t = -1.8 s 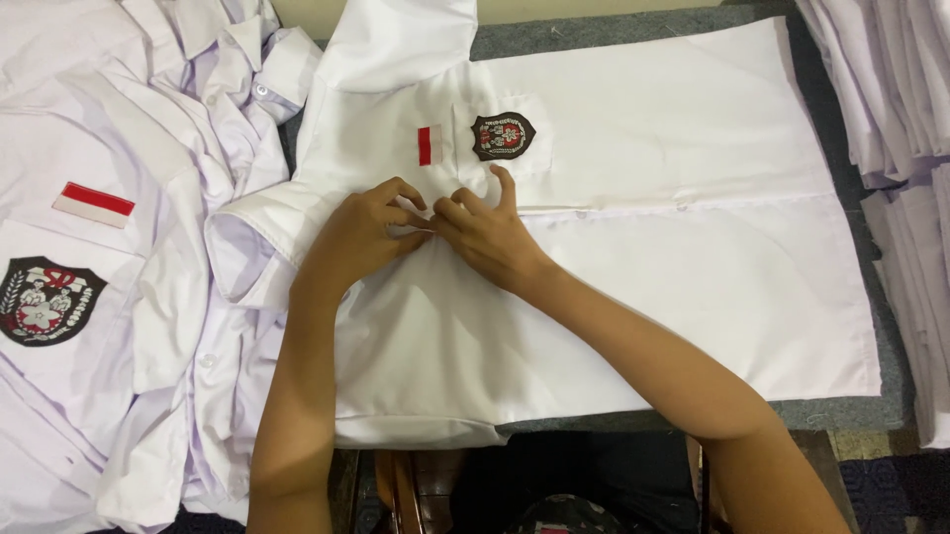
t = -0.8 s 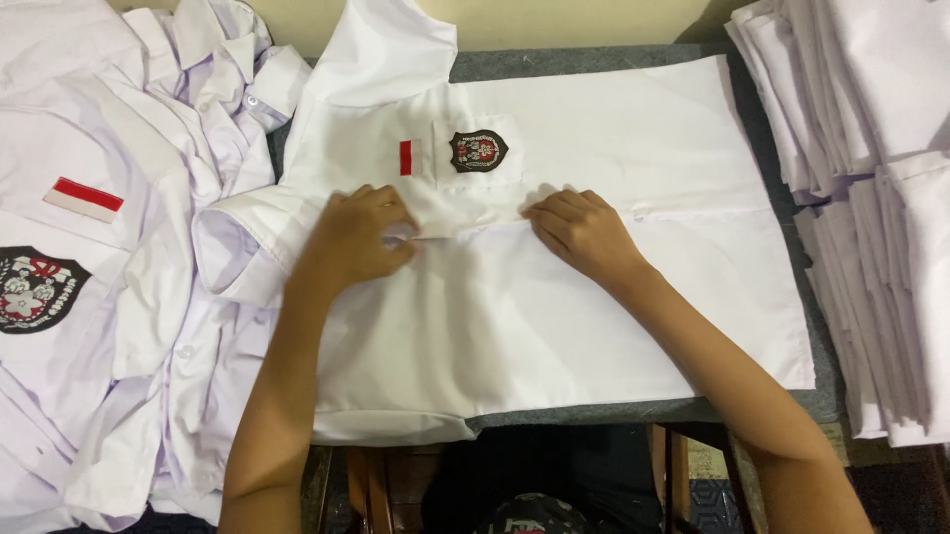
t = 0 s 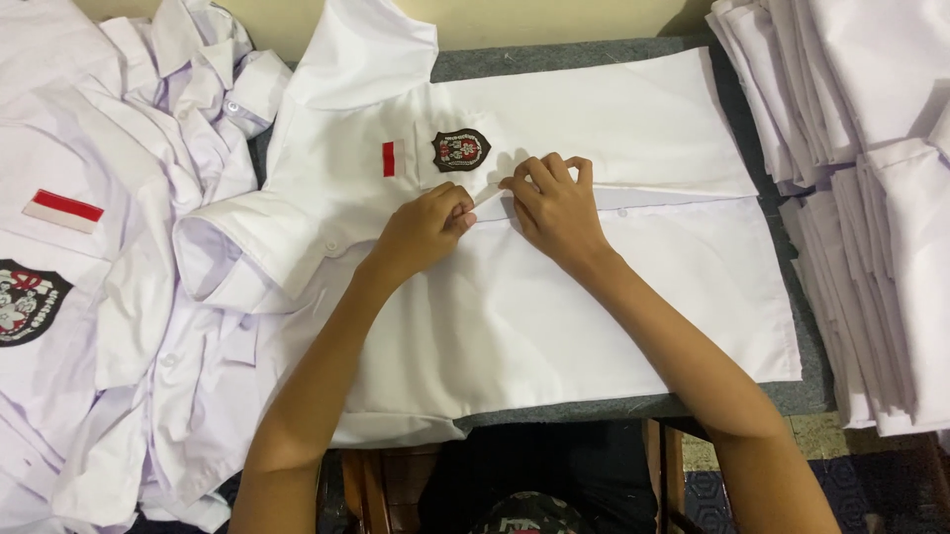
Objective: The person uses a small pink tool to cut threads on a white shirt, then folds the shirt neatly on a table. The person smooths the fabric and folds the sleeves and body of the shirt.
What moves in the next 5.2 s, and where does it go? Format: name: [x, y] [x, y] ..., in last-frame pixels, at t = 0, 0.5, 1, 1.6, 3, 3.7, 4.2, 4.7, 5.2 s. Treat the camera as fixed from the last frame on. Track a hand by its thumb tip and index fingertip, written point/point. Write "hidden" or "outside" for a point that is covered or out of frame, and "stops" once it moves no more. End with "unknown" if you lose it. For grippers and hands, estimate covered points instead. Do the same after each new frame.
left hand: [468, 219]/[466, 218] [460, 206]/[462, 218] [459, 200]/[461, 214] [462, 204]/[461, 217] [465, 226]/[461, 217] [463, 224]/[460, 216] [459, 231]/[455, 229] stops
right hand: [518, 190]/[508, 186] [480, 228]/[476, 225] [469, 231]/[478, 226] [469, 228]/[480, 222] [472, 226]/[480, 215] [472, 227]/[479, 220] [473, 228]/[482, 220] stops

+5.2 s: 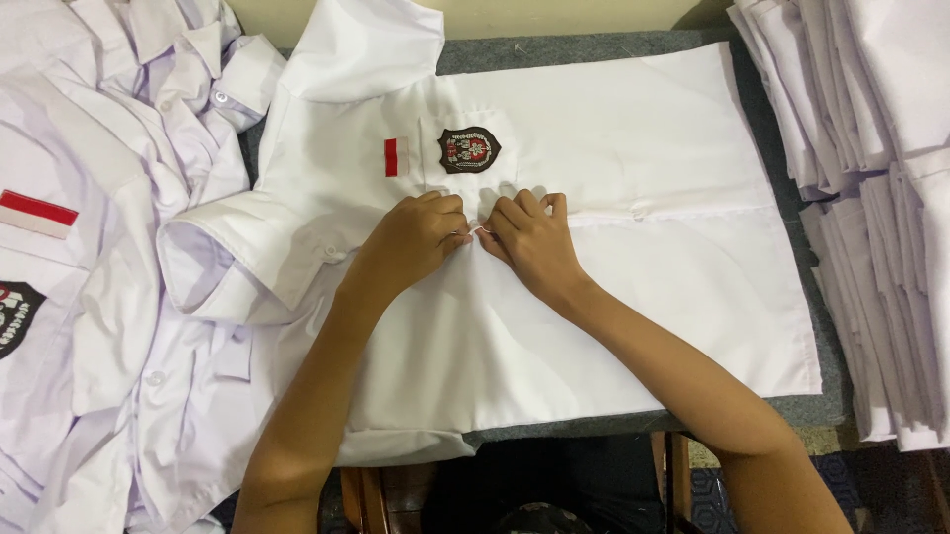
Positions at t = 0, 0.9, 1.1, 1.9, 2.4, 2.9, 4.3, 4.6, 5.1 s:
left hand: [466, 238]/[456, 239] [461, 239]/[455, 237] [463, 236]/[458, 226] [468, 235]/[459, 233] [463, 235]/[457, 235] [460, 243]/[455, 236] [298, 177]/[316, 147] [309, 165]/[320, 155] [347, 229]/[342, 188]
right hand: [479, 228]/[496, 229] [477, 232]/[486, 232] [475, 232]/[486, 231] [478, 225]/[485, 225] [496, 243]/[494, 238] [537, 227]/[528, 222] [764, 214]/[737, 187] stops

